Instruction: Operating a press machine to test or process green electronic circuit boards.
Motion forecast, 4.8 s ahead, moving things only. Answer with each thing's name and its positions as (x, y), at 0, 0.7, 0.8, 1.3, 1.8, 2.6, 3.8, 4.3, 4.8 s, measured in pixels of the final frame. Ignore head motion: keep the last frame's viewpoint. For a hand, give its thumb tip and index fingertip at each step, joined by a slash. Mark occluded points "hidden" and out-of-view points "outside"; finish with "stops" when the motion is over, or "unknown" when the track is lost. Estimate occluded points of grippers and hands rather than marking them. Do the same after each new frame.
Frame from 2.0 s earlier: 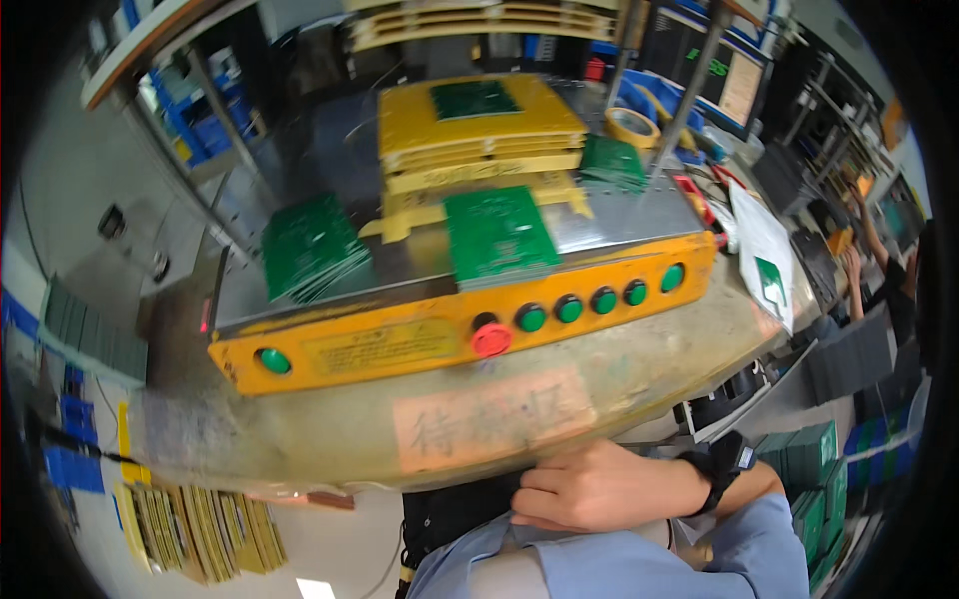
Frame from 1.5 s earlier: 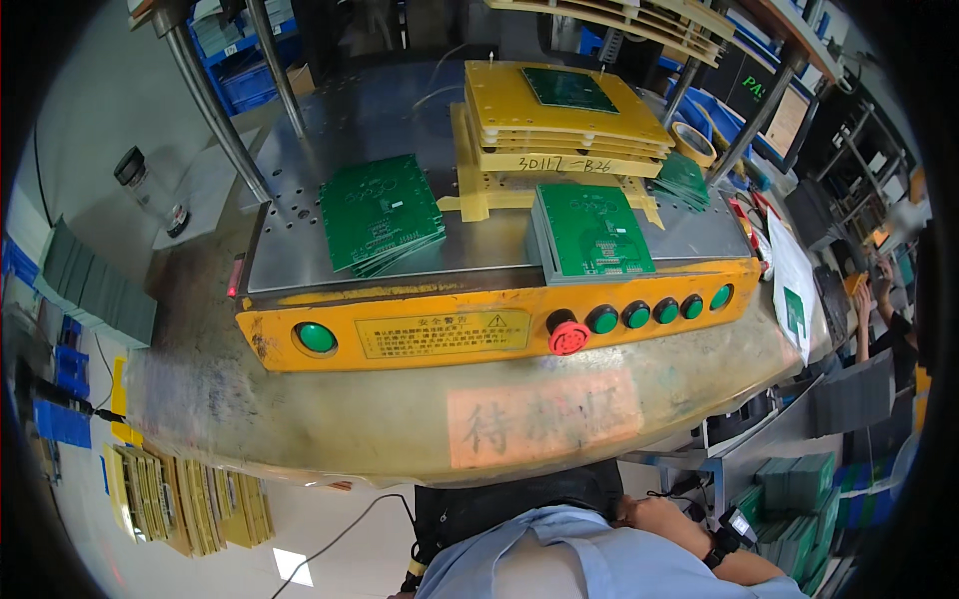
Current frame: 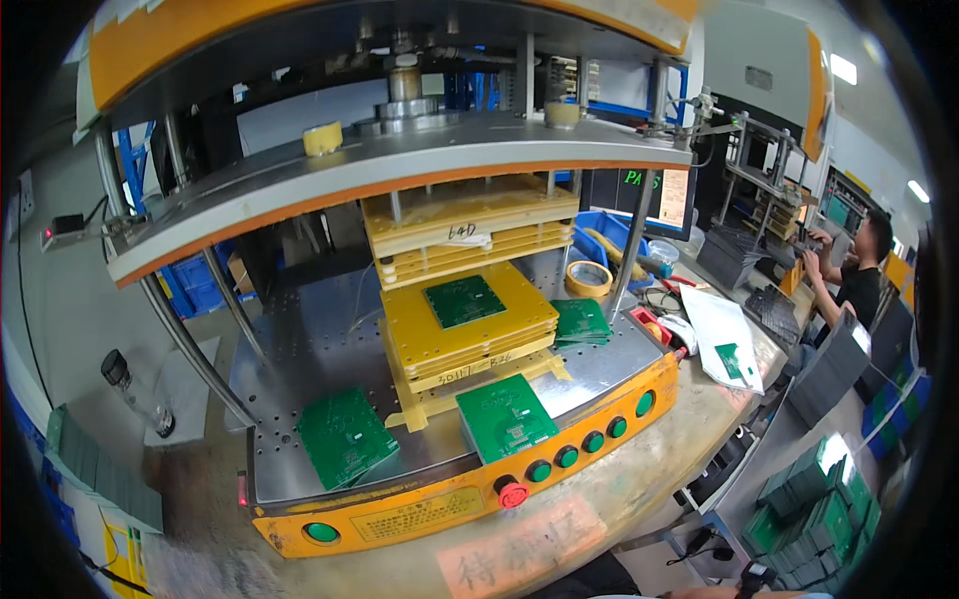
green circuit board: (463, 301) (463, 301) (463, 301) (451, 304) (352, 440) stops
green circuit board: (505, 416) (505, 416) (505, 416) (505, 416) (504, 420) (466, 303) (463, 303) (463, 303) hidden
left hand: (348, 541)/(350, 547) (383, 582)/(390, 569) (413, 501)/(413, 486) (458, 325)/(430, 277) (352, 460)/(318, 414) (441, 564)/(434, 562) (402, 566)/(394, 565) (366, 564)/(348, 560) (370, 565)/(362, 564)
right hand: outside/(647, 598) (517, 439)/(519, 417) (504, 438)/(512, 420) (493, 453)/(503, 437) (508, 452)/(494, 404) (474, 338)/(453, 299) (475, 408)/(460, 354) (492, 490)/(493, 450) (490, 485)/(502, 460)

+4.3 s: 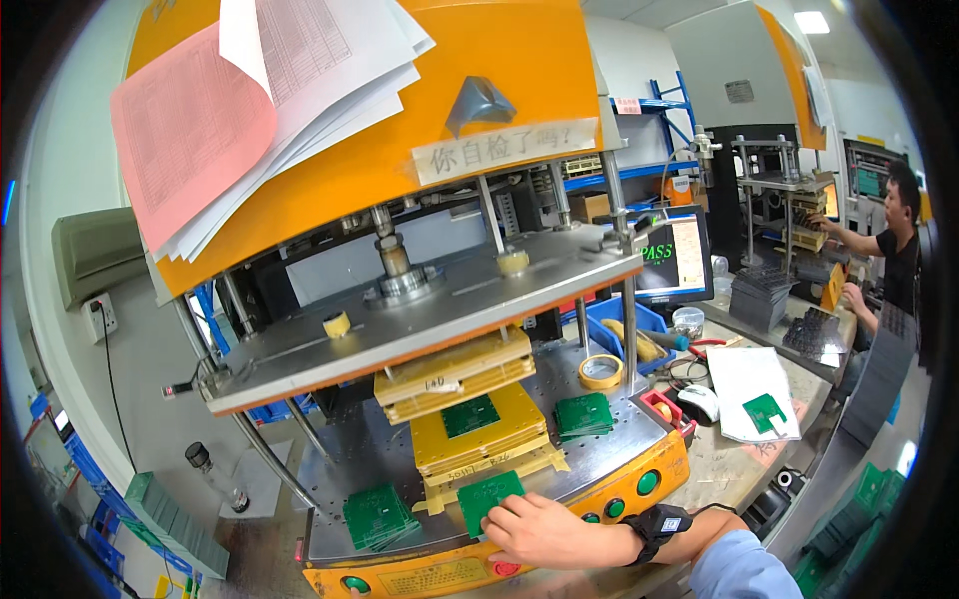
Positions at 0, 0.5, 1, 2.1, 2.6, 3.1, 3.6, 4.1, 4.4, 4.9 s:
green circuit board: (469, 415) hidden hidden (432, 423) (378, 514) stops
green circuit board: (491, 502) (491, 502) (491, 502) (491, 502) (492, 505) (477, 411) stops
left hand: outside outside outside (437, 452)/(412, 410) outside/(413, 592) outside outside outside outside outside
right hand: (494, 557)/(493, 525) (490, 552)/(498, 533) (490, 554)/(500, 535) (506, 551)/(496, 521) (511, 530)/(492, 483) (487, 433)/(475, 402) (484, 431)/(473, 401) (483, 434)/(470, 402) (484, 432)/(474, 404) (473, 434)/(464, 404)

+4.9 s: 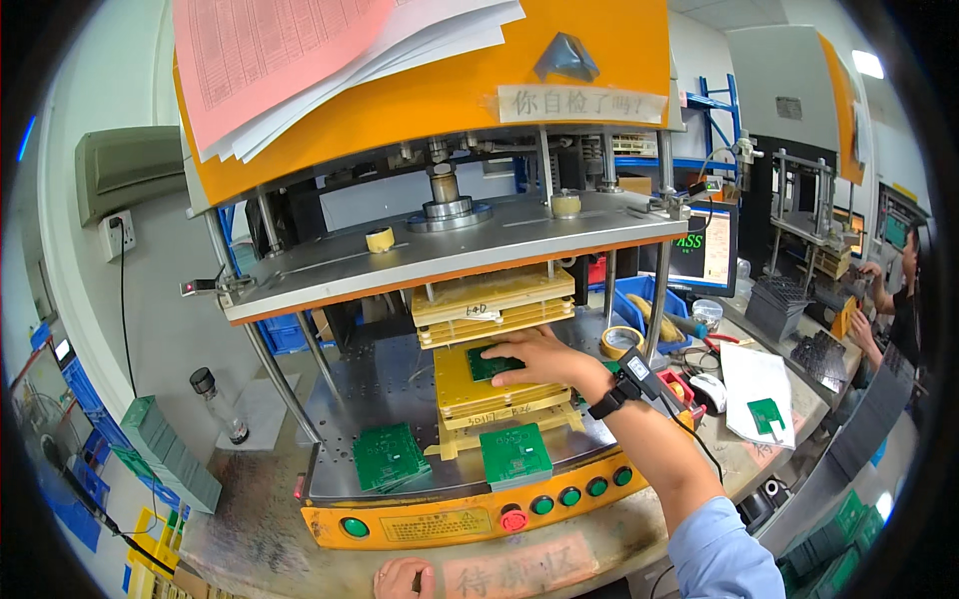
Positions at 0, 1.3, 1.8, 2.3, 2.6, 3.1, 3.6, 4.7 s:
left hand: (428, 570)/(423, 568) (395, 564)/(377, 548) (389, 563)/(368, 550) (392, 564)/(373, 552) (393, 566)/(375, 553) (389, 566)/(373, 553) (376, 559)/(358, 551) (485, 399)/(464, 371)
right hand: (493, 383)/(486, 354) (500, 510)/(509, 481) (507, 513)/(505, 479) (504, 517)/(503, 479) (504, 521)/(504, 481) (499, 520)/(501, 480) (489, 508)/(496, 488) (501, 511)/(505, 484)

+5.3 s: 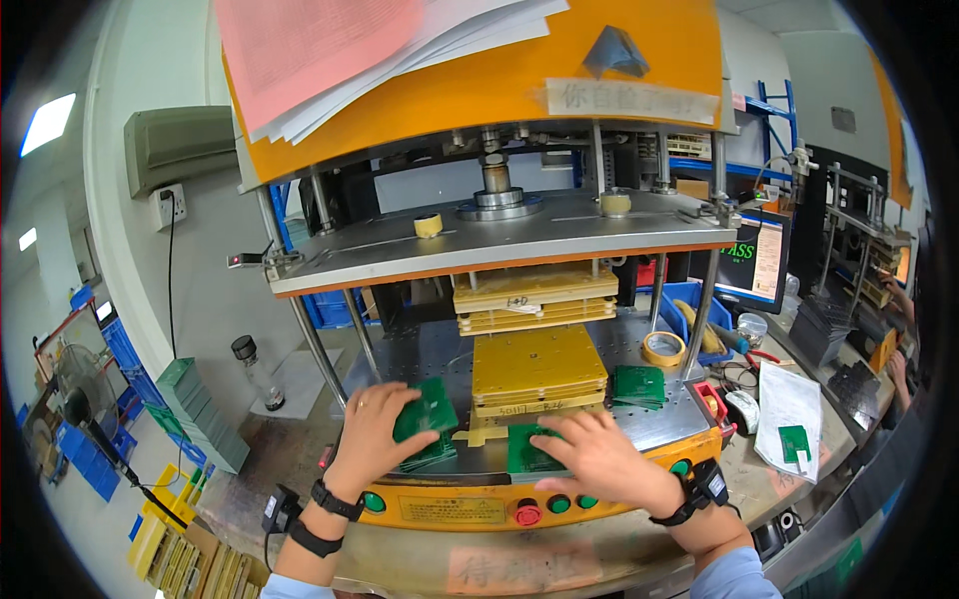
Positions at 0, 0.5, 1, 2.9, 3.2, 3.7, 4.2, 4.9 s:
green circuit board: (424, 412) (419, 432) (419, 432) (419, 432) (419, 432) hidden hidden hidden
green circuit board: (536, 446) (540, 431) (536, 355) hidden hidden (532, 355) (423, 406) (416, 430)
green circuit board: hidden hidden (536, 448) (536, 448) (536, 448) (536, 448) (568, 405) (535, 354)
left hand: (435, 441)/(417, 399) (431, 473)/(414, 423) (434, 560)/(428, 550) (423, 543)/(417, 536) (430, 540)/(423, 532) (532, 381)/(515, 335) (434, 436)/(419, 392) (437, 550)/(432, 542)
right hand: (540, 487)/(541, 440) (542, 465)/(539, 416) (535, 381)/(528, 348) (541, 504)/(550, 470) (542, 496)/(545, 461) (533, 479)/(533, 434) (565, 438)/(560, 395) (534, 378)/(526, 352)

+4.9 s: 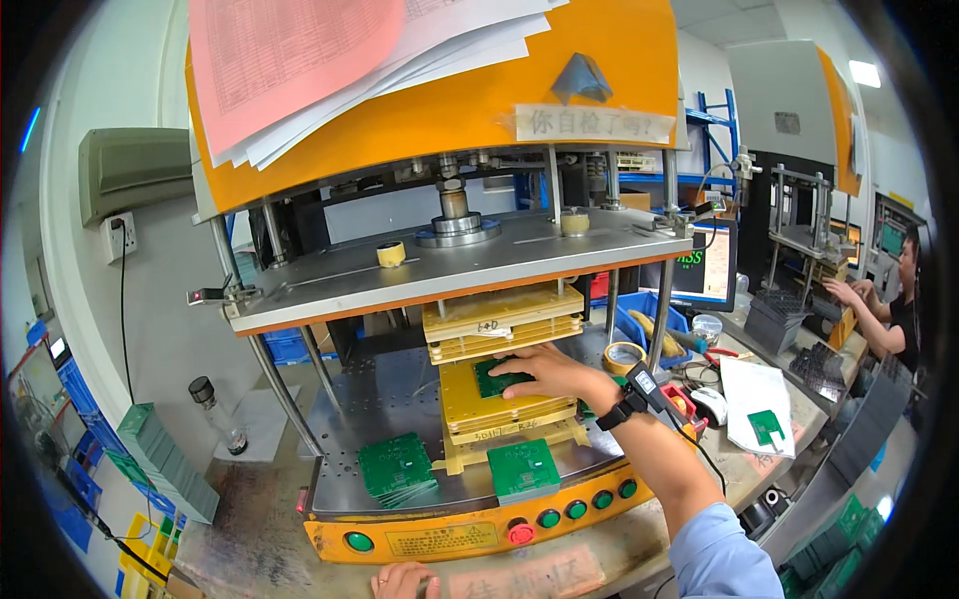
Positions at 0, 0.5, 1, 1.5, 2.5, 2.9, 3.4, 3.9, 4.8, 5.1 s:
green circuit board: (503, 376) (502, 376) hidden hidden (501, 376) (430, 411) (395, 463) stops
green circuit board: (523, 467) (523, 467) (523, 467) (523, 467) (523, 467) (551, 431) (504, 376) (505, 376) (507, 381) hidden
left hand: (434, 580)/(426, 573) (411, 584)/(402, 579) (400, 577)/(392, 573) (400, 572)/(393, 574) (497, 392)/(474, 356) (441, 440)/(418, 393) (430, 578)/(421, 573) (426, 577)/(418, 576) (394, 574)/(379, 568) (401, 574)/(395, 576)
right hand: (504, 400)/(492, 374) (508, 501)/(503, 467) (510, 519)/(514, 494) (503, 520)/(520, 502) (518, 498)/(510, 451) (551, 466)/(538, 423) (503, 402)/(492, 375) (503, 400)/(490, 377) (509, 518)/(523, 498) (505, 517)/(521, 499)

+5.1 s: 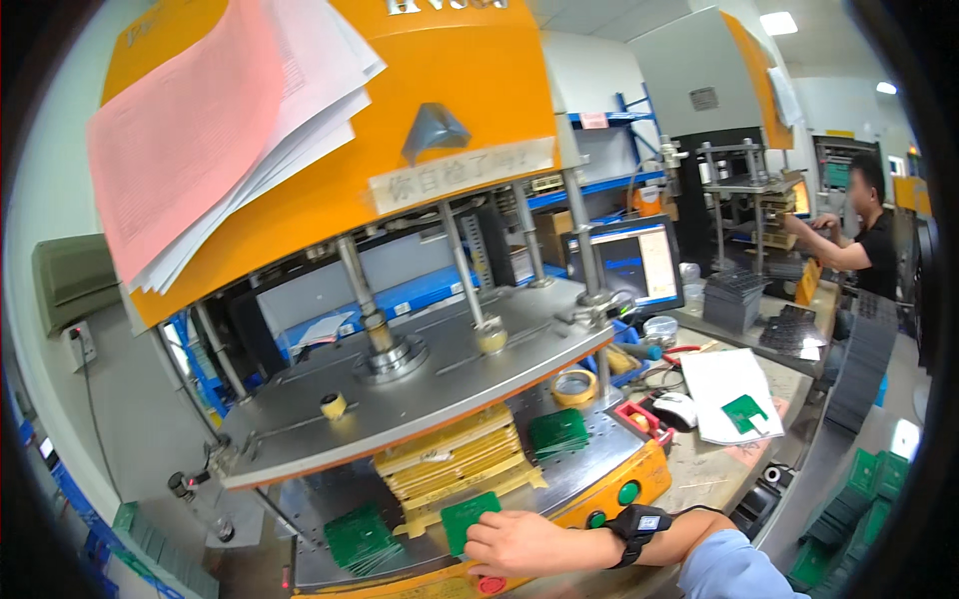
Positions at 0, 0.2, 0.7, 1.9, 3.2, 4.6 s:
green circuit board: hidden hidden hidden (369, 492) (356, 538) (356, 538)
green circuit board: (472, 521) (472, 521) (472, 521) (489, 504) (445, 434) hidden
left hand: outside outside outside (389, 513)/(357, 472) outside outside
right hand: (473, 571)/(483, 552) (470, 573)/(481, 554) (470, 575)/(484, 556) (500, 532)/(478, 492) (453, 458)/(439, 434) (471, 576)/(482, 557)

